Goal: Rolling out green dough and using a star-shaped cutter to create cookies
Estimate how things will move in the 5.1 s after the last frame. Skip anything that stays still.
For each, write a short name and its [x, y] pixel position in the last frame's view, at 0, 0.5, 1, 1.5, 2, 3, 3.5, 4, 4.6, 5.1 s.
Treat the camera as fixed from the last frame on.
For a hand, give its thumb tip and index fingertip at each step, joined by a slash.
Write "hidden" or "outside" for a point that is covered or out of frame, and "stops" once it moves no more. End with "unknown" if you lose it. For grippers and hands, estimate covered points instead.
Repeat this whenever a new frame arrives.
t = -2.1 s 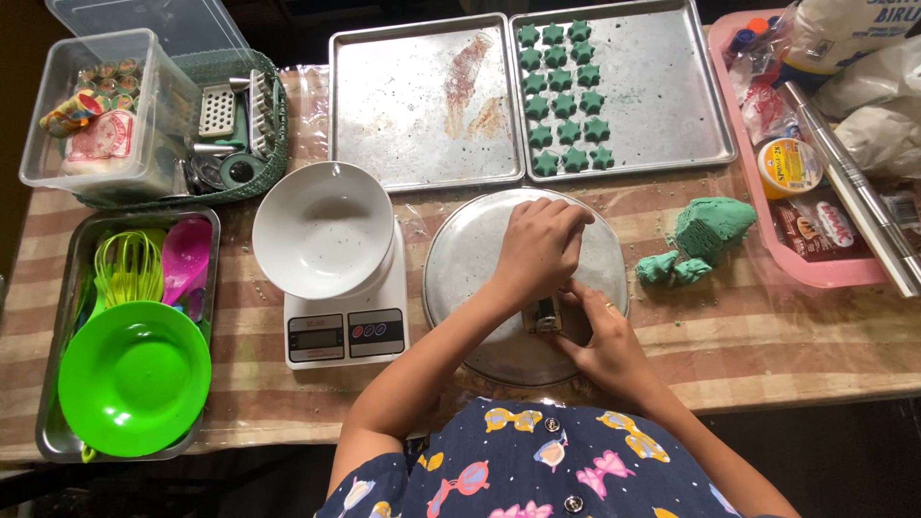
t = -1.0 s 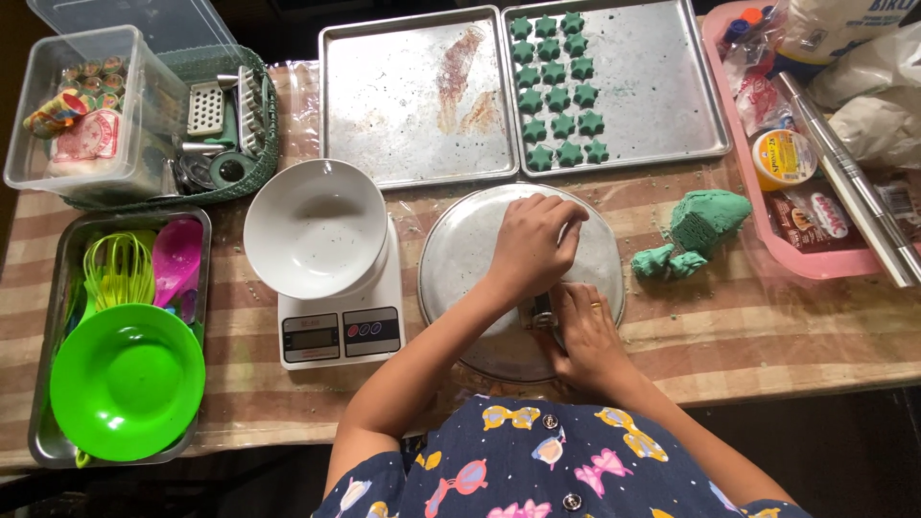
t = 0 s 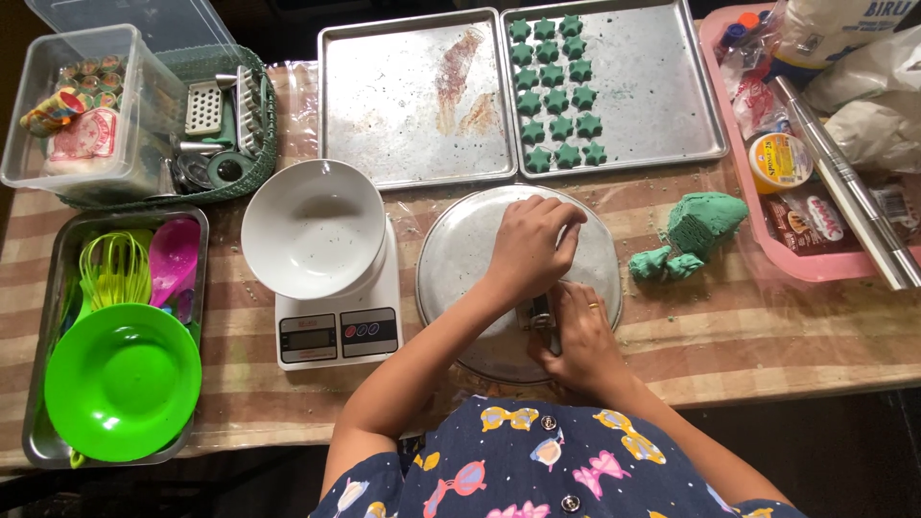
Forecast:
small green dough scrap: hidden hidden hidden hidden [576, 310] [575, 312] [634, 284] [704, 251] [697, 250] [688, 258]
right hand: [537, 349]/[549, 287] [541, 344]/[543, 296] [565, 322]/[559, 293] [585, 300]/[581, 292] [591, 299]/[597, 303] [596, 315]/[582, 304] [606, 316]/[581, 295] [712, 249]/[714, 243] [697, 253]/[705, 247] [693, 254]/[697, 251]

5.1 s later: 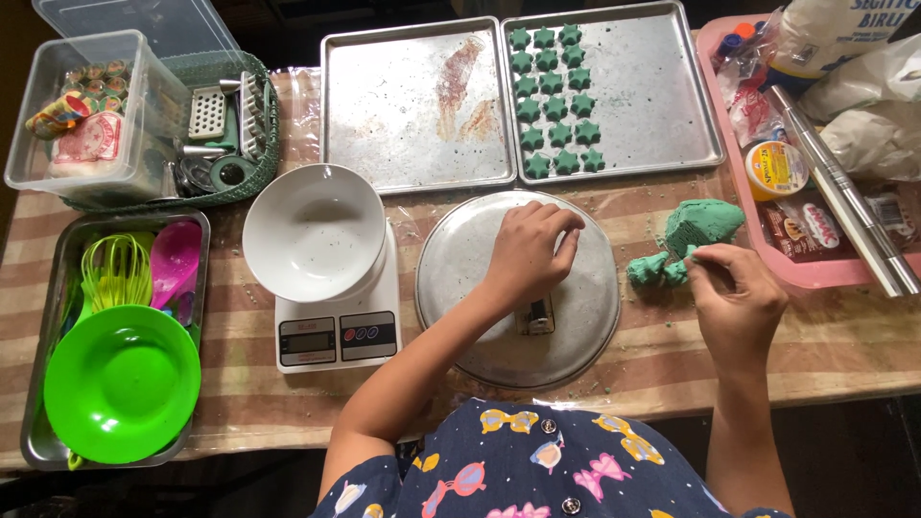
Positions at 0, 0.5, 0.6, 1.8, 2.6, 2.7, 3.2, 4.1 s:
metal cookie cutter with black handle: [537, 311] [542, 310] [541, 309] [534, 306] [531, 279] [531, 279] [530, 280] [556, 217]
left hand: [575, 235]/[579, 231] [579, 235]/[581, 231] [577, 236]/[581, 232] [582, 230]/[585, 228] [494, 325]/[499, 239] [495, 330]/[501, 240] [493, 331]/[501, 240] [538, 217]/[545, 190]
right hand: [694, 259]/[698, 255] [694, 220]/[704, 223] [697, 216]/[713, 215] [674, 249]/[688, 254] [552, 278]/[545, 228] [539, 278]/[533, 222] [531, 287]/[523, 227] [569, 241]/[580, 149]

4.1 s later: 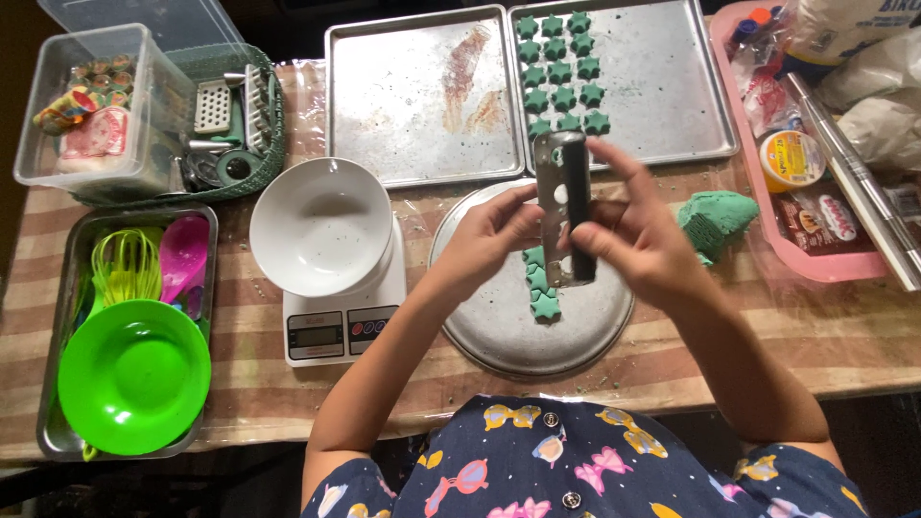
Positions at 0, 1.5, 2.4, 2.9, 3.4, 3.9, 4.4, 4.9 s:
metal cookie cutter with black handle: [564, 210] [223, 113] stops
green star-shaped dough cookie: hidden [536, 226] [536, 226] [539, 225] [547, 229] [550, 226] [554, 229] [564, 203]
left hand: [546, 211]/[553, 183] [517, 228]/[529, 205] [527, 233]/[536, 206] [530, 231]/[536, 198] [535, 235]/[541, 192] [546, 244]/[538, 203] [547, 247]/[541, 204] [549, 248]/[543, 210]
right hand: [578, 236]/[590, 141] [555, 234]/[544, 220] [545, 232]/[541, 214] [545, 236]/[540, 215] [539, 244]/[536, 212] [551, 228]/[546, 204] [549, 243]/[542, 216] [561, 212]/[561, 186]

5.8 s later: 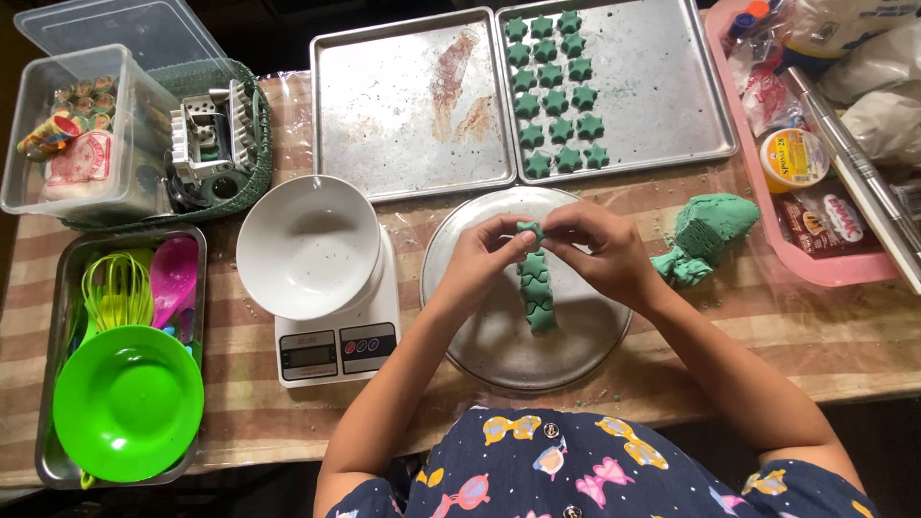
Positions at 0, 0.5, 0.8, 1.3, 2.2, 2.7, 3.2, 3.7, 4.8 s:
green star-shaped dough cookie: [530, 229] [527, 231] [525, 232] [510, 224] [522, 233] [525, 230] stops

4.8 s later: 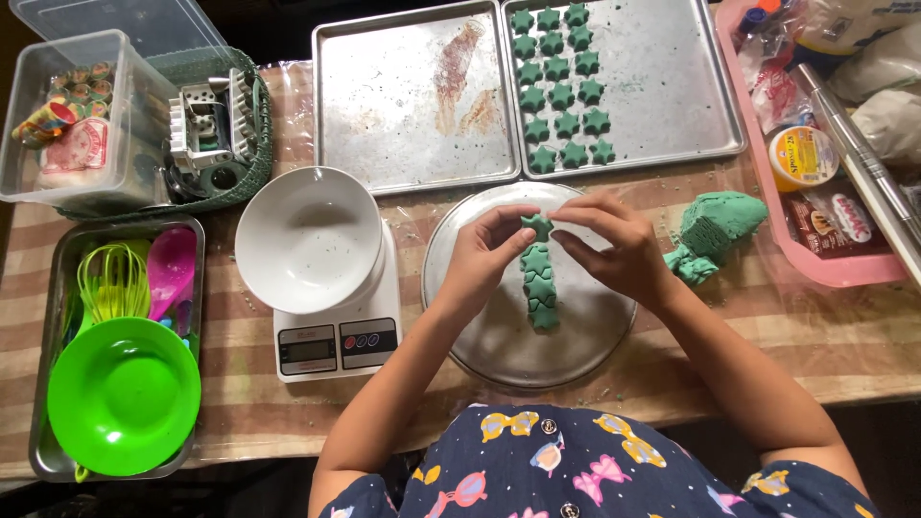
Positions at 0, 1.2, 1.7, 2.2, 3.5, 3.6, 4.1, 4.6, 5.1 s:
right hand: [553, 230]/[550, 217] [549, 239]/[546, 236] [559, 231]/[555, 221] [565, 227]/[563, 218] [570, 227]/[571, 210] [568, 231]/[570, 215] [564, 236]/[564, 221] [565, 228]/[567, 218] [573, 222]/[576, 194]

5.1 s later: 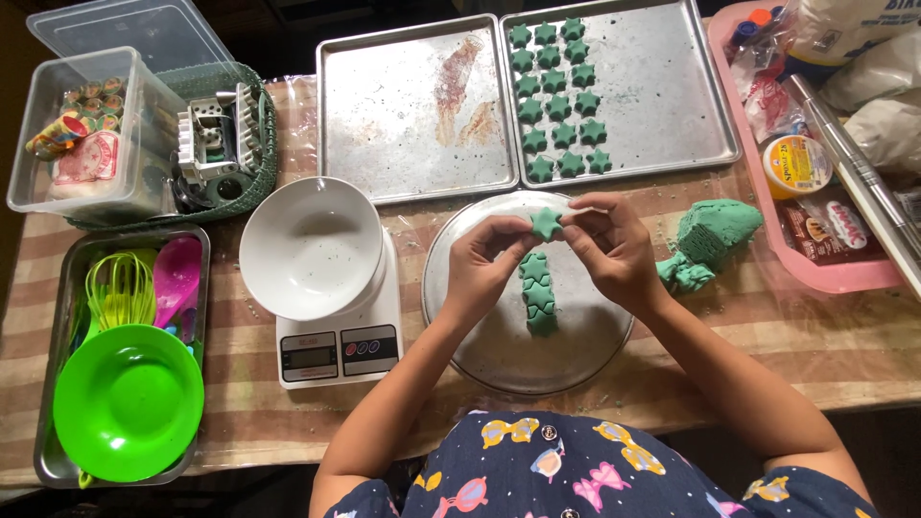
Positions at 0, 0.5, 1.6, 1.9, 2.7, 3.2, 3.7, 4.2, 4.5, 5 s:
green star-shaped dough cookie: [545, 223] [541, 228] [551, 233] [551, 237] [637, 154] [628, 157] stops
left hand: [539, 239]/[532, 223] [533, 236]/[528, 219] [546, 246]/[537, 220] [548, 248]/[540, 229] [536, 243]/[539, 231] [538, 246]/[542, 236] [537, 246]/[541, 235] [527, 264]/[539, 239] [534, 271]/[550, 250] [516, 265]/[538, 242]
right hand: [568, 228]/[572, 202] [555, 234]/[549, 217] [550, 246]/[551, 218] [546, 251]/[545, 220] [632, 157]/[638, 140] [637, 154]/[633, 142] [643, 167]/[636, 148] [647, 159]/[639, 139] [583, 246]/[573, 239] [561, 264]/[555, 257]

